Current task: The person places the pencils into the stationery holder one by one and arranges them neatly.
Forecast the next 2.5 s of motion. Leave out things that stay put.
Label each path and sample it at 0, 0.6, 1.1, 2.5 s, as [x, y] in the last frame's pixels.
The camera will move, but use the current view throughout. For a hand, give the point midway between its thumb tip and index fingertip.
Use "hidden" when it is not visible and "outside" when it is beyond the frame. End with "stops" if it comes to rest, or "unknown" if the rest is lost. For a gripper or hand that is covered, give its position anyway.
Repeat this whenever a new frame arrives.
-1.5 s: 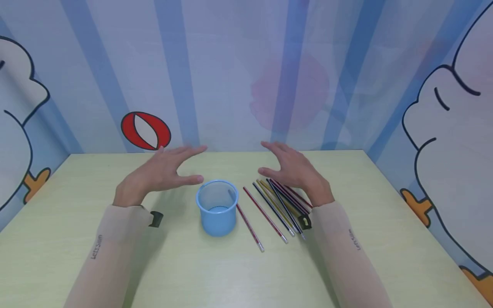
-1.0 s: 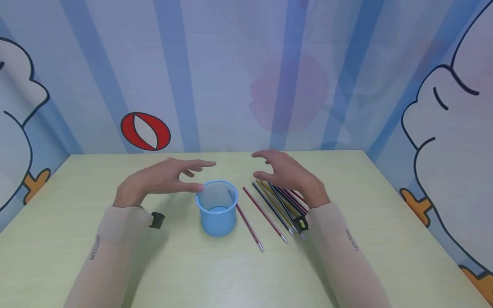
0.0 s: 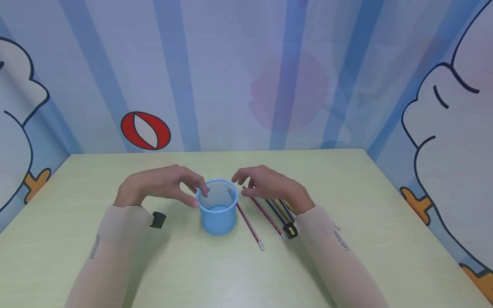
red striped pencil: [246, 220] [246, 220] [248, 219] [251, 211]
left hand: [206, 197] [197, 201] stops
right hand: [238, 185] [230, 201] [235, 204] [240, 197]

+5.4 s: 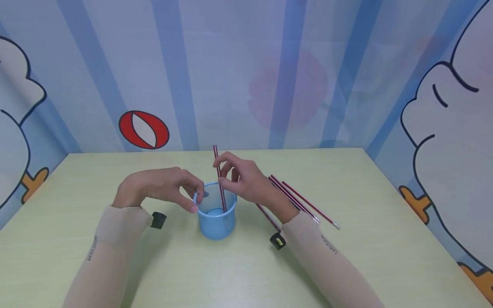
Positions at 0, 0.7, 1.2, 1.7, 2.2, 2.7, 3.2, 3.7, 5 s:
red striped pencil: [264, 212] [264, 212] [264, 212] [264, 212] [264, 212] [264, 212] [264, 211] [263, 211] [257, 186]
right hand: [219, 172] [216, 177] [226, 170] [234, 174] [240, 185] [242, 191] [248, 195] [249, 197] [247, 168]

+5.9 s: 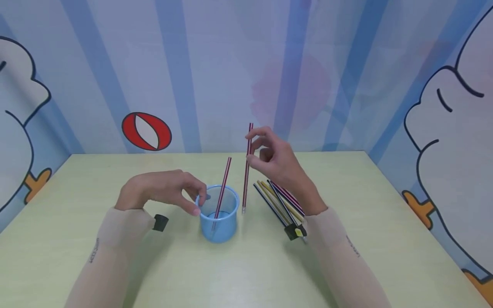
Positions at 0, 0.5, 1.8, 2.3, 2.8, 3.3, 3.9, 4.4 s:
red striped pencil: [247, 168] [244, 161] [224, 189] stops
right hand: [247, 149] [248, 145] [224, 175] [224, 174] [232, 169] [239, 169] [246, 179] [247, 187]

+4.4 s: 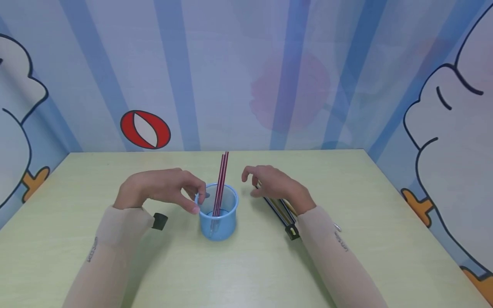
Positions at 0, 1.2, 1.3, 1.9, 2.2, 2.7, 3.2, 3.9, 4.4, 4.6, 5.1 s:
dark blue striped pencil: [273, 209] [273, 209] [273, 209] [274, 209] [271, 207] [265, 202] [263, 194] [258, 185] [254, 180] [252, 178] [249, 173]
right hand: [247, 186] [254, 191] [255, 191] [255, 190] [252, 185] [248, 174] [248, 166] [252, 155] [255, 149] [255, 147] [256, 141]

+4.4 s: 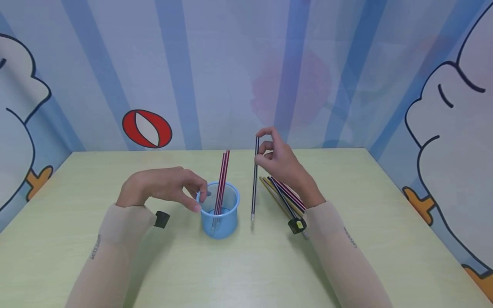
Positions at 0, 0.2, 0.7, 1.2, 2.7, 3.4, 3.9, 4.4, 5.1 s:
dark blue striped pencil: [255, 179] [253, 177] [250, 171] [244, 170] [229, 187] stops
right hand: [256, 147] [256, 145] [257, 140] [256, 139] [233, 162] [233, 161] [241, 165] [247, 172] [254, 180]

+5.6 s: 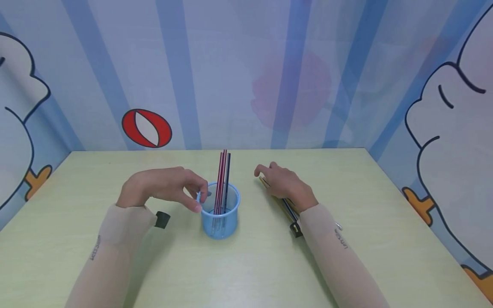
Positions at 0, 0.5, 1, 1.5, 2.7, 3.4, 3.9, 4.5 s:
yellow pencil: [280, 204] [280, 204] [280, 204] [278, 204] [266, 189] [258, 179] [255, 171] [250, 165]
right hand: [262, 179] [264, 181] [263, 185] [260, 187] [253, 161] [255, 150] [260, 142] [261, 137]

